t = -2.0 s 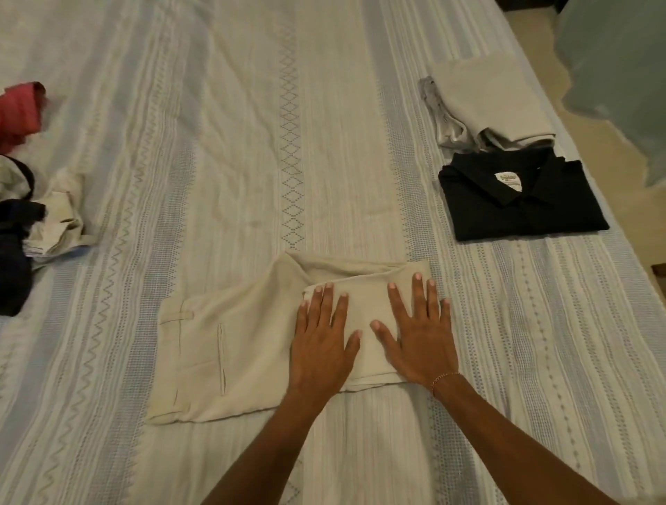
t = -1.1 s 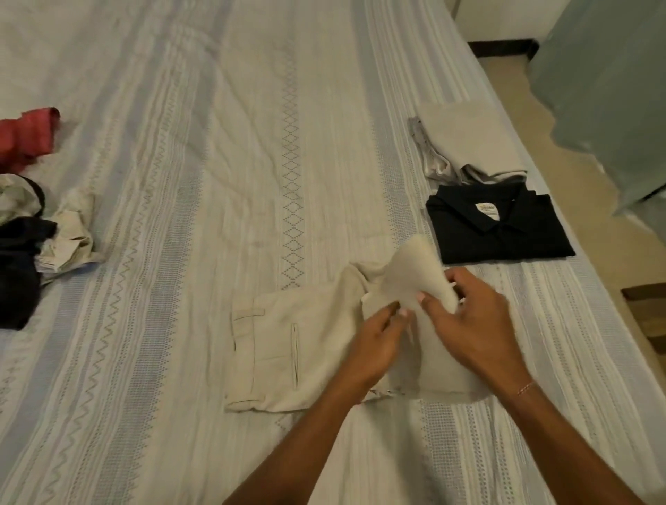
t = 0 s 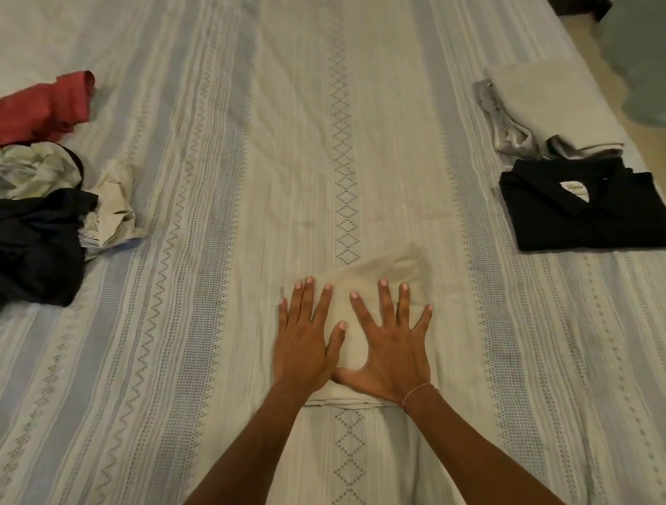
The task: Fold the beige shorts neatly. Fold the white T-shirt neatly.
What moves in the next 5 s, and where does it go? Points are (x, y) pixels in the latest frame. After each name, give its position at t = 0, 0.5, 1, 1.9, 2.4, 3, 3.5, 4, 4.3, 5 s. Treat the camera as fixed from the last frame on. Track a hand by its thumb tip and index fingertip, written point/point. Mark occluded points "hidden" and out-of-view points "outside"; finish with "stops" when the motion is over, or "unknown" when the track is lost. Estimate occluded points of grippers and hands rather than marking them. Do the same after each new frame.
beige shorts: (354, 328) (356, 329) (356, 332) (475, 263) (581, 153) (537, 122) (528, 130) (542, 113) stops
left hand: (339, 324)/(324, 286) (339, 324)/(323, 286) (330, 317)/(287, 334) (442, 224)/(413, 242) (584, 73)/(552, 109) (574, 100)/(555, 73) (559, 137)/(535, 99) (555, 79)/(550, 2) (553, 49)/outside (240, 119)/(169, 11)
right hand: (324, 368)/(357, 294) (345, 366)/(376, 301) (397, 322)/(418, 310) (563, 240)/(570, 227) outside (578, 103)/(587, 85) (550, 121)/(564, 99) (596, 83)/(598, 32) (598, 25)/outside (323, 62)/(304, 10)

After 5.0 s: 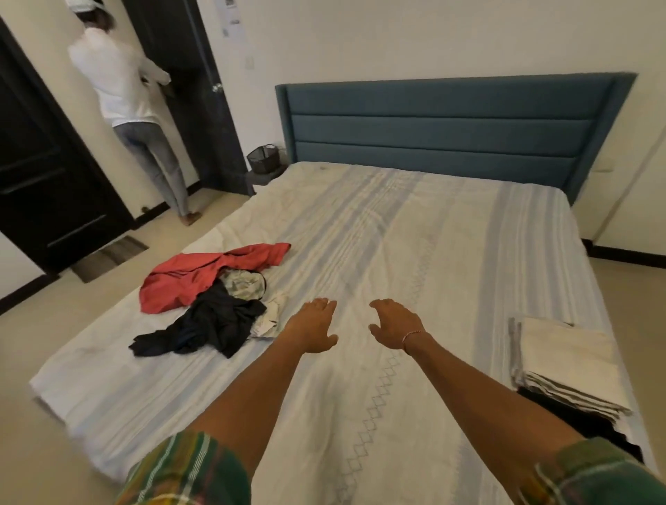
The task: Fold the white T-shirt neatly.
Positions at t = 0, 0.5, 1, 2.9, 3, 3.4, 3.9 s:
white T-shirt: (270, 315) (270, 315) (269, 314) (347, 267) (369, 271) (425, 299) (424, 286)
left hand: (338, 335)/(332, 297) (256, 344)/(256, 322) (242, 344)/(242, 330) unknown
right hand: (370, 325)/(373, 303) (289, 331)/(294, 325) (261, 324)/(284, 321) (390, 204)/(385, 212) (412, 187)/(405, 195) (410, 166)/(418, 178) (417, 185)/(434, 167)

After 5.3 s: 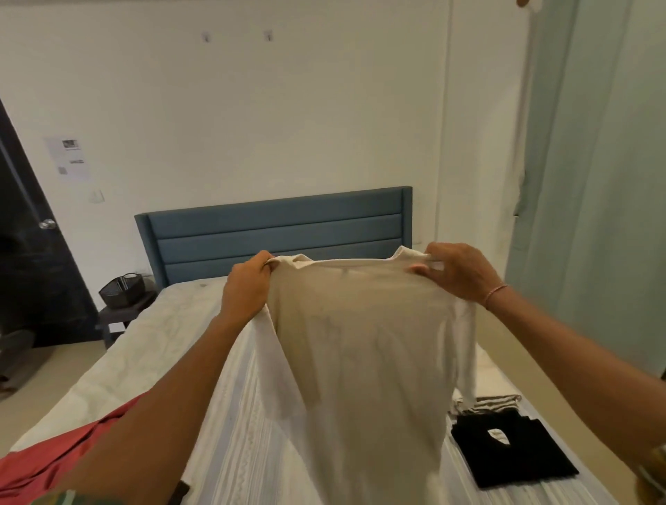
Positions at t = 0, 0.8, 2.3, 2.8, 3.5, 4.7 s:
white T-shirt: (369, 375) (379, 402) (385, 462) (375, 468) (376, 468) outside
left hand: (267, 259)/(271, 265) (260, 272)/(263, 275) (306, 386)/(301, 390) (314, 402)/(312, 409) (322, 410)/(315, 401) outside
right hand: (415, 261)/(435, 266) (463, 256)/(452, 260) (418, 367)/(416, 364) (400, 393)/(403, 394) (395, 395)/(407, 384) outside

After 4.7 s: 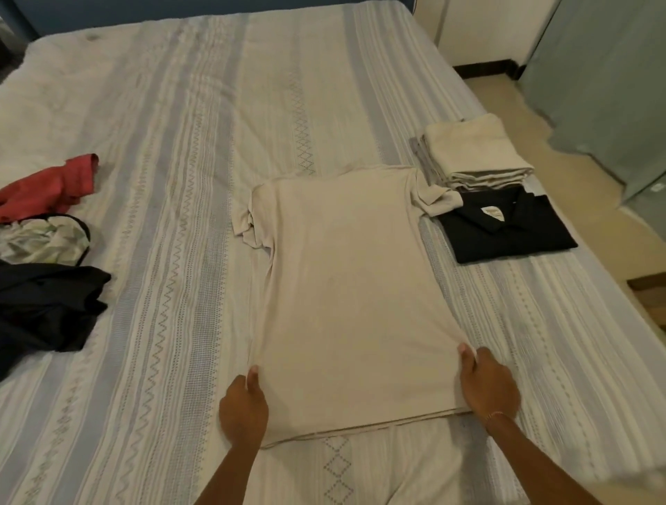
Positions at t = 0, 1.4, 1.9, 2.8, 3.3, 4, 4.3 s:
white T-shirt: (352, 302) (347, 247) (336, 231) (322, 228) (316, 237) (327, 247) (338, 256)
left hand: (253, 368)/(256, 397) (263, 217)/(239, 222) (204, 199)/(210, 204) (190, 196)/(185, 209) (172, 206)/(177, 215) (176, 220)/(167, 221) (231, 221)/(215, 208)
right hand: (467, 345)/(473, 370) (275, 232)/(275, 218) (257, 216)/(265, 201) (236, 216)/(246, 190) (254, 177)/(257, 178) (230, 249)/(225, 246) (287, 240)/(288, 238)

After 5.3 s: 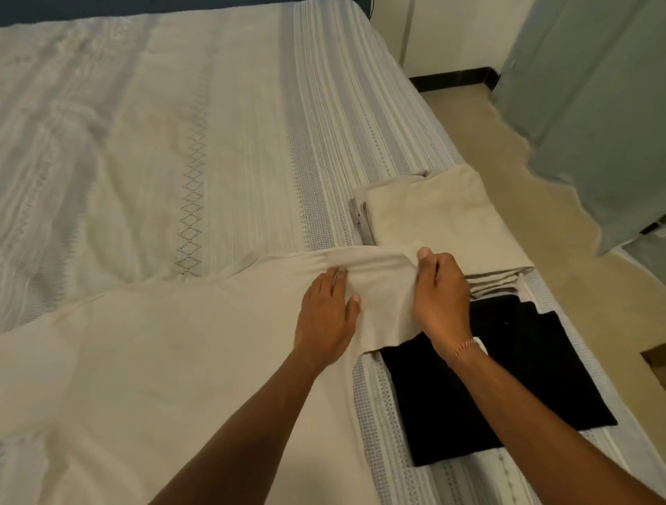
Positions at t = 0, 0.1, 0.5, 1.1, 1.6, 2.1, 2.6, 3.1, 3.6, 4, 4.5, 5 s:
white T-shirt: (208, 401) (214, 392) (226, 386) (213, 456) outside outside outside outside outside outside outside outside
left hand: (353, 294)/(342, 269) (359, 288)/(343, 263) (376, 295)/(340, 257) (349, 360)/(345, 323) (340, 492)/(379, 454) (364, 435)/(371, 430) (374, 433)/(383, 418) (364, 420)/(382, 416) (316, 408)/(331, 416) (192, 436)/(204, 438) (206, 461)/(211, 426) outside/(267, 448)
right hand: (426, 248)/(420, 269) (421, 239)/(424, 261) (440, 243)/(449, 273) (355, 468)/(375, 458) outside outside outside outside outside outside outside outside

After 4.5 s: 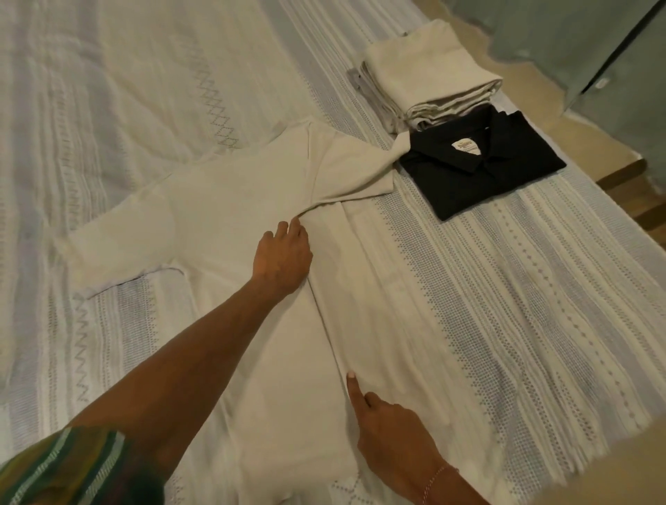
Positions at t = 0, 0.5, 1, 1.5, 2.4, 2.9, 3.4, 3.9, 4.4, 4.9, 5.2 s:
white T-shirt: (291, 307) (283, 300) (284, 294) (273, 251) (259, 239) (256, 239) (251, 245) (253, 239) (262, 238) stops
left hand: (299, 248)/(294, 231) (347, 267)/(338, 233) (336, 239)/(323, 227) (319, 154)/(303, 160) (220, 185)/(210, 172) (200, 168)/(195, 182) (171, 175)/(180, 184) (172, 162)/(178, 170) (294, 139)/(296, 149) (286, 136)/(279, 132) (292, 120)/(286, 124)
right hand: (362, 413)/(348, 362) (324, 359)/(348, 312) (358, 305)/(377, 285) (361, 146)/(360, 150) (274, 169)/(286, 144) (241, 173)/(255, 152) (222, 197)/(213, 188) (206, 200)/(210, 199) (299, 183)/(303, 187) (302, 175)/(300, 185) (306, 178)/(304, 189)

